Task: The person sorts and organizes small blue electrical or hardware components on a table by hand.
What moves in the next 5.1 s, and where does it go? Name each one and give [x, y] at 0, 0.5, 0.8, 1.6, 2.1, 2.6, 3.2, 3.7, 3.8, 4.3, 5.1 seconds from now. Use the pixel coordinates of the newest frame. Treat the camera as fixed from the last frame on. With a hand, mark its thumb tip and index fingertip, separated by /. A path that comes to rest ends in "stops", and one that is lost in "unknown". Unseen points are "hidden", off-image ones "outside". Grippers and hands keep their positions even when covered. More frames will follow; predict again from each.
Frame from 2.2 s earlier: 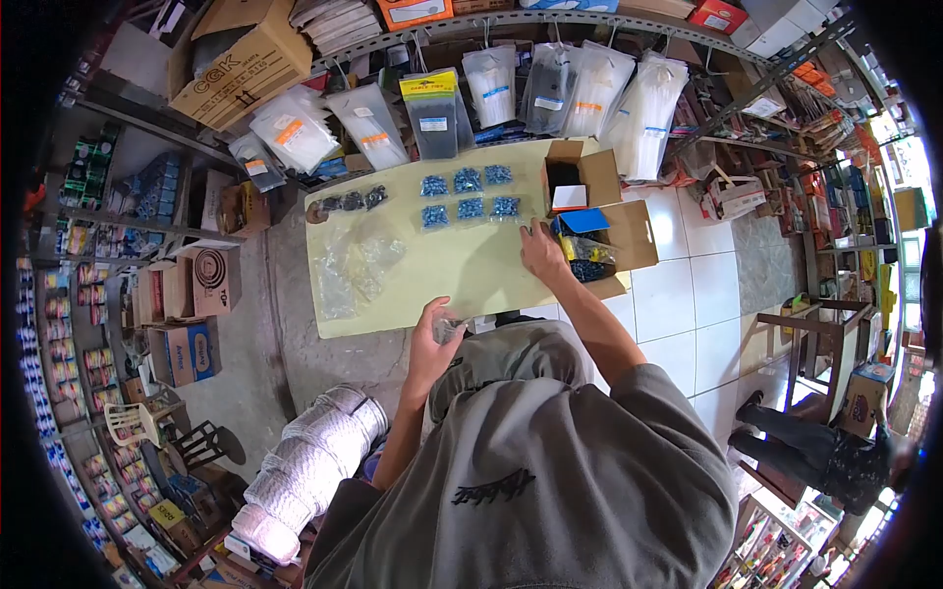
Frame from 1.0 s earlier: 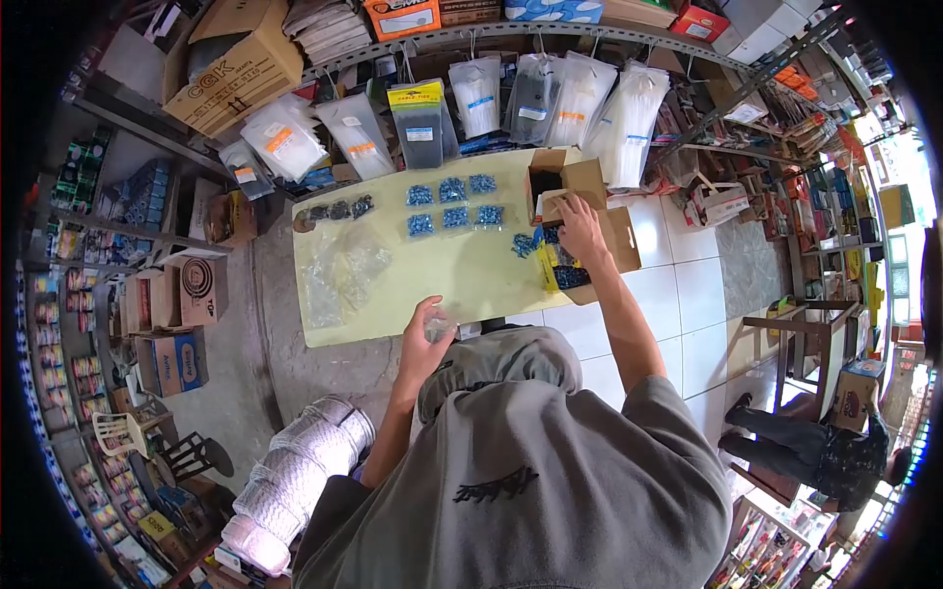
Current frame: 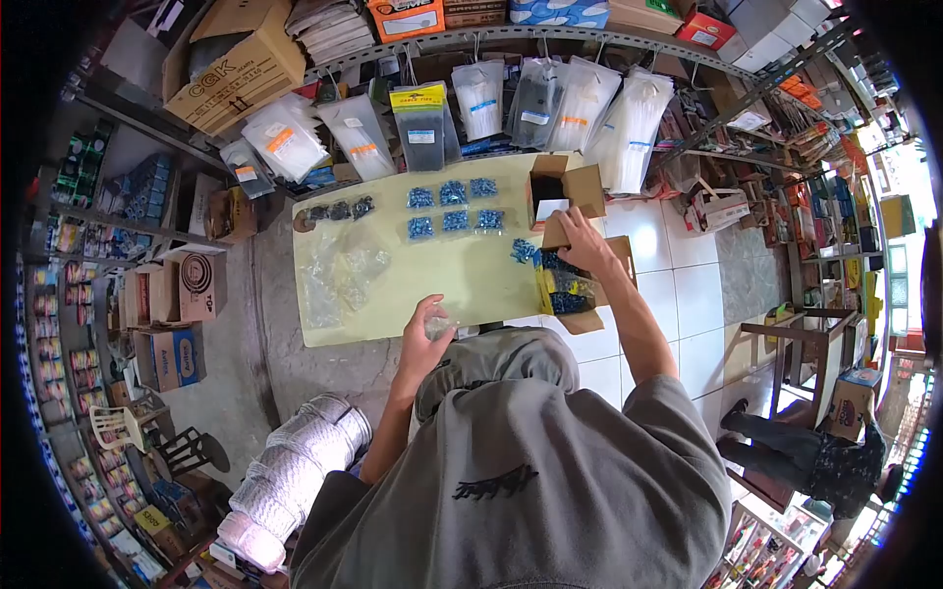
small clear plastic bag: [438, 325] [432, 317] [432, 319] [427, 325] [426, 332] [427, 327] [421, 320] [420, 311] [421, 309] [438, 290] [444, 263]
open cardboard box of blue screws: [579, 278] [580, 281] [579, 282] [580, 262] stops
clear packet with yellow header: [567, 283] [567, 283] [567, 283] [567, 283] [567, 283] [567, 283] [567, 283] [567, 283] [567, 283] [556, 245] [529, 261]
left hand: [454, 329]/[441, 297] [449, 319]/[433, 288] [448, 322]/[432, 290] [444, 327]/[427, 296] [441, 332]/[424, 305] [442, 328]/[424, 299] [436, 320]/[418, 292] [435, 313]/[417, 284] [436, 310]/[418, 282] [454, 292]/[438, 263] [460, 266]/[445, 235]
right hand: [564, 248]/[558, 211] [566, 250]/[563, 213] [566, 255]/[562, 226] [565, 229]/[566, 224] [570, 229]/[555, 220] [512, 249]/[515, 240] [509, 234]/[512, 227] [507, 235]/[510, 226] [509, 234]/[511, 225] [552, 250]/[554, 236] [520, 294]/[521, 288]

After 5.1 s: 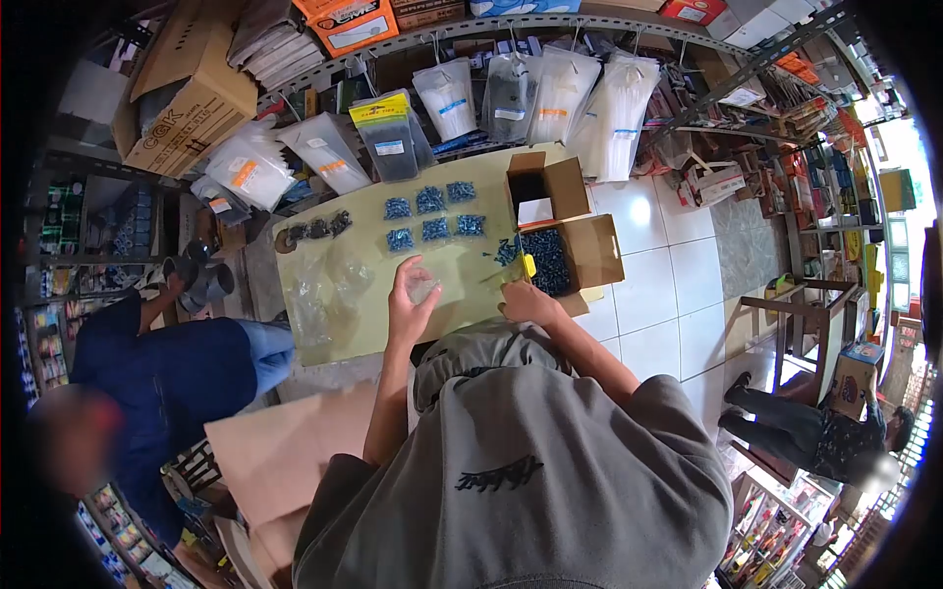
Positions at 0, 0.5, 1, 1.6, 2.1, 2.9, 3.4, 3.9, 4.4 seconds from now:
small clear plastic bag: [421, 287] [422, 282] [423, 280] [416, 282] [413, 291] [406, 306] [405, 305] [401, 311] [399, 315]
left hand: [439, 288]/[420, 258] [437, 282]/[419, 252] [443, 281]/[424, 252] [436, 283]/[416, 254] [435, 288]/[414, 260] [426, 303]/[406, 275] [426, 302]/[406, 273] [422, 309]/[402, 279] [420, 314]/[400, 284]
right hand: [505, 305]/[506, 296] [541, 276]/[526, 245] [541, 274]/[523, 236] [542, 270]/[523, 246] [540, 260]/[527, 237] [529, 245]/[529, 240] [551, 228]/[542, 231] [552, 229]/[547, 237] [556, 229]/[554, 236]

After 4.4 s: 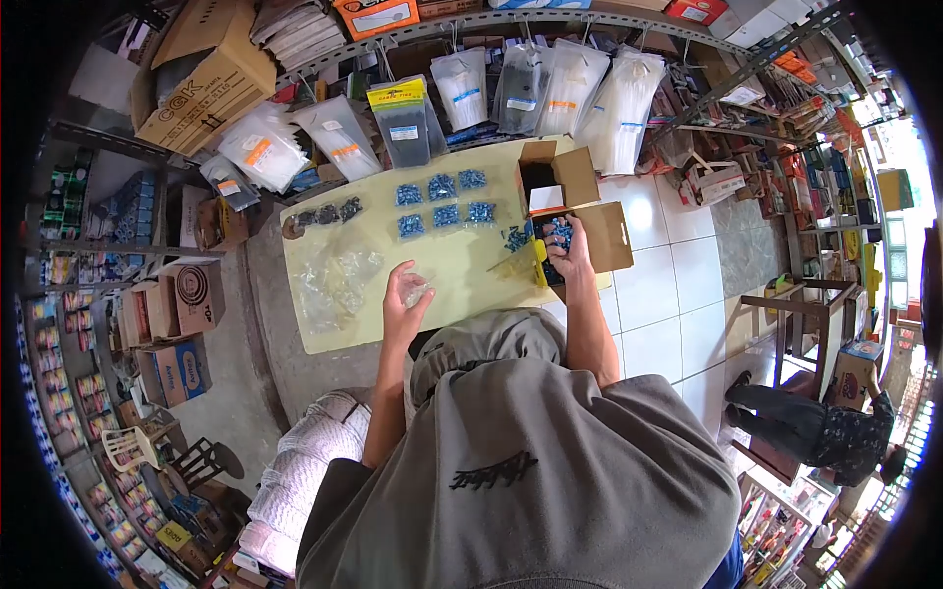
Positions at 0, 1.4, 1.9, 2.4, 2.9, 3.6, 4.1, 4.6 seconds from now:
small clear plastic bag: [414, 292] [407, 276] [407, 282] [407, 282] [407, 282] [407, 282] [407, 282] [403, 272]
handful of blue screws: [560, 234] [516, 219] [508, 216] [493, 213] [493, 229] [492, 228] [504, 228] [504, 228]
left hand: [434, 293]/[414, 262] [426, 290]/[391, 264] [426, 290]/[386, 270] [472, 246]/[465, 233] [495, 246]/[484, 235] [496, 247]/[483, 234] [493, 246]/[481, 232] [428, 262]/[410, 246]
right hand: [566, 215]/[565, 221] [516, 196]/[515, 208] [499, 195]/[502, 207] [487, 214]/[502, 208] [498, 215]/[503, 220] [502, 224]/[505, 218] [506, 206]/[500, 200] [529, 263]/[523, 258]

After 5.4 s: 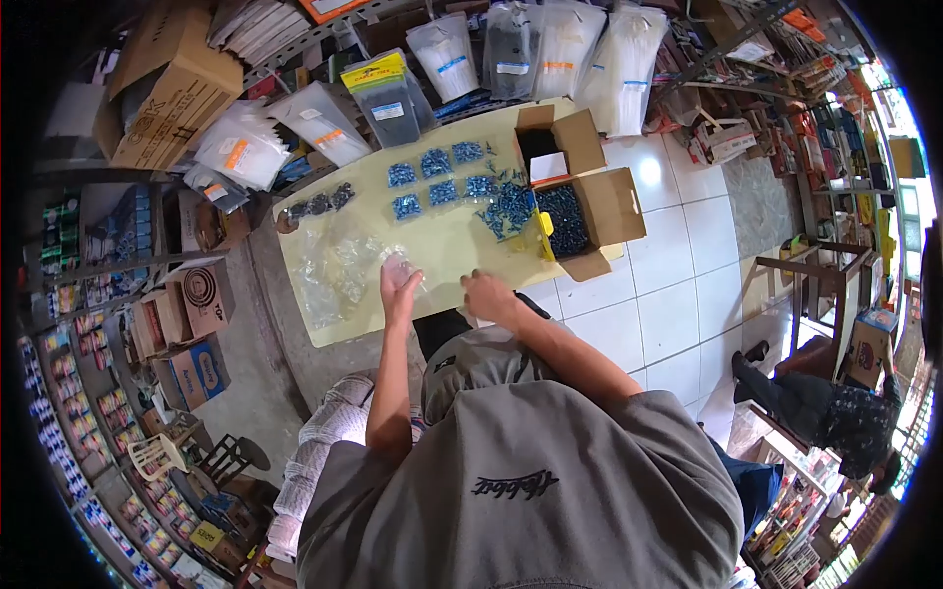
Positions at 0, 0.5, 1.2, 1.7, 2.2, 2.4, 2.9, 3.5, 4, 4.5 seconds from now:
small clear plastic bag: [396, 272] [403, 266] [425, 273] [437, 266] [441, 274] [437, 277] [429, 287] [439, 277] [446, 265] [429, 282]
left hand: [416, 271]/[393, 254] [421, 278]/[399, 251] [438, 278]/[406, 247] [452, 274]/[430, 241] [454, 277]/[431, 251] [449, 280]/[428, 257] [442, 287]/[419, 266] [449, 281]/[428, 255] [455, 270]/[438, 240] [432, 284]/[411, 259]
right hand: [470, 300]/[467, 290] [498, 239]/[496, 229] [494, 229]/[490, 220] [447, 262]/[444, 248] [471, 220]/[469, 207] [496, 224]/[489, 217] [489, 228]/[485, 224] [465, 227]/[461, 215] [457, 233]/[453, 223] [492, 147]/[484, 137]

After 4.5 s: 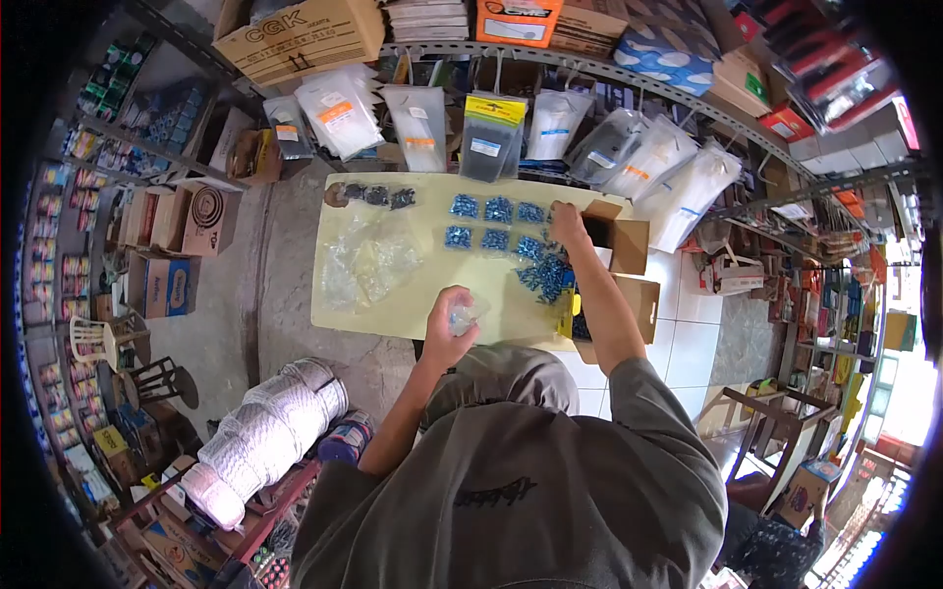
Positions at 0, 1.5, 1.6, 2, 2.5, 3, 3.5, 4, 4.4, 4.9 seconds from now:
small clear plastic bag: [464, 317] [475, 307] [476, 309] [466, 317] [443, 324] [458, 328] [482, 344] [464, 332] [447, 315] [460, 318]
left hand: [473, 321]/[467, 293] [488, 315]/[485, 282] [489, 318]/[486, 284] [478, 324]/[475, 295] [456, 330]/[448, 300] [469, 336]/[464, 306] [495, 352]/[494, 321] [464, 350]/[480, 311] [447, 325]/[449, 298] [451, 324]/[450, 306]
right hand: [555, 219]/[552, 207] [499, 308]/[485, 291] [499, 306]/[487, 294] [551, 231]/[553, 219] [544, 235]/[548, 226] [517, 263]/[519, 254] [498, 352]/[494, 332] [479, 335]/[482, 317] [457, 320]/[458, 304] [470, 323]/[470, 306]

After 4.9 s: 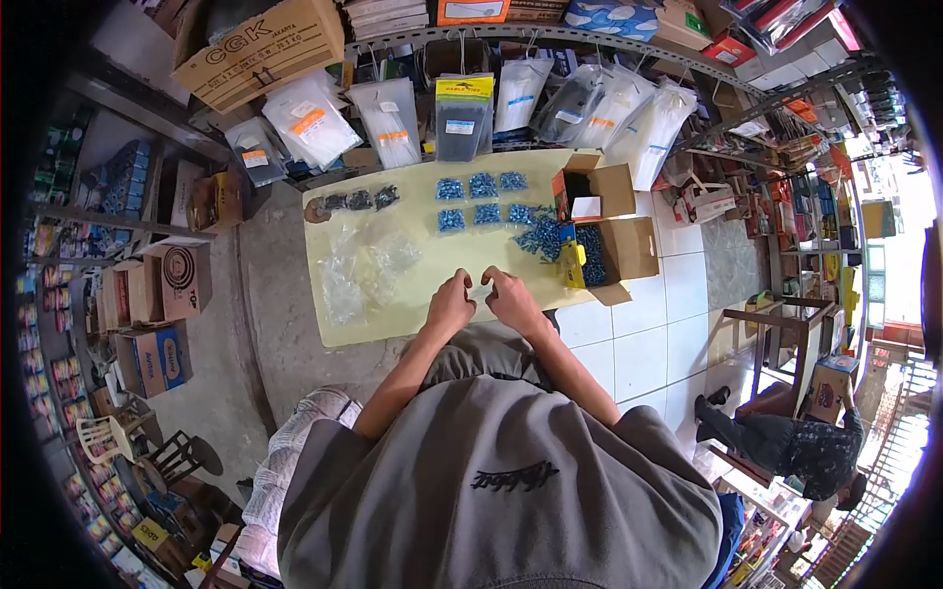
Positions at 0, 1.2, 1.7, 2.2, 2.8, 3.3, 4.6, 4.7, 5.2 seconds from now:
right hand: [491, 295]/[488, 278] [525, 245]/[518, 234] [529, 247]/[530, 236] [498, 294]/[498, 284] [491, 297]/[490, 287] [488, 297]/[483, 284] [536, 254]/[537, 246] [522, 266]/[522, 254] [487, 298]/[482, 287]

